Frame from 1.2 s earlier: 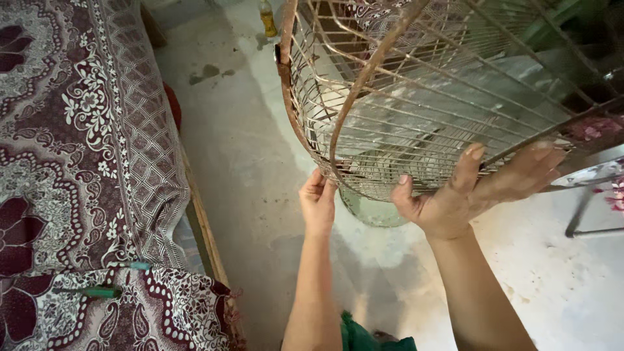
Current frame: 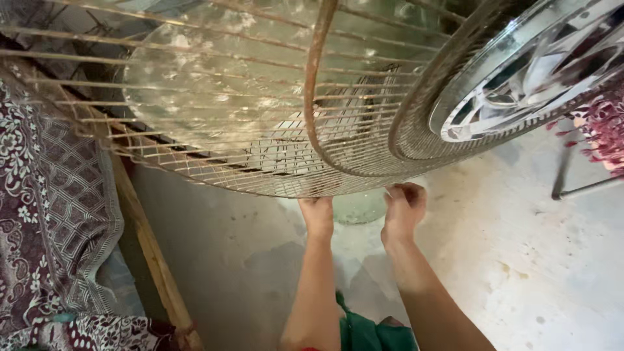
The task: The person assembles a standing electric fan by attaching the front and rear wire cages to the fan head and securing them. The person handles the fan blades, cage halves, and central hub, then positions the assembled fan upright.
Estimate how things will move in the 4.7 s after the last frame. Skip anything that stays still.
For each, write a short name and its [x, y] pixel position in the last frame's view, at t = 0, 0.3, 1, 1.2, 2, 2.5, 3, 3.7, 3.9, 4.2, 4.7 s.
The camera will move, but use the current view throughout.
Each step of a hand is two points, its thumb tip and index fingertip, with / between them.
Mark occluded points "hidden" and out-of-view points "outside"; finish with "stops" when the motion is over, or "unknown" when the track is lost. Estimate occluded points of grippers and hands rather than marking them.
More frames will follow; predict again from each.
standing fan with wire cage: [390, 93] [388, 91] [402, 79] [393, 61] [368, 71] [341, 80] [342, 75] [371, 53] outside stops
left hand: [332, 184]/[324, 173] [333, 182]/[329, 178] [335, 193]/[337, 189] [421, 220]/[424, 212] [504, 171]/[476, 158] [477, 136]/[470, 132] [465, 132]/[463, 131] [482, 146]/[472, 144] [591, 150]/[575, 113] unknown
right hand: [391, 188]/[400, 185] [393, 182]/[389, 185] [425, 194]/[415, 183] [503, 194]/[474, 173] [546, 136]/[538, 128] [493, 121]/[485, 120] [487, 123]/[483, 118] [496, 146]/[483, 133] [594, 109]/[601, 101] outside unknown

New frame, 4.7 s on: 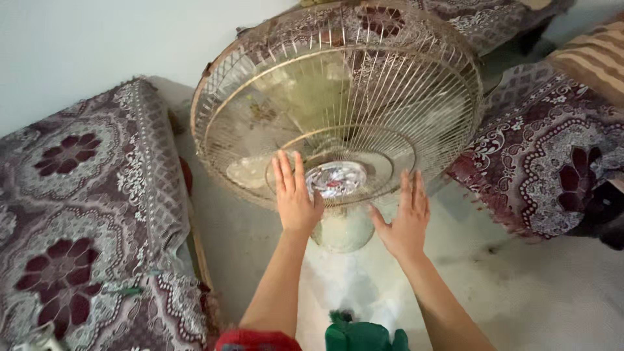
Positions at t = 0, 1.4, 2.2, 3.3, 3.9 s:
left hand: [314, 191]/[295, 154] [312, 260]/[293, 214] outside outside outside
right hand: [370, 208]/[407, 172] [342, 248]/[368, 206] outside outside outside

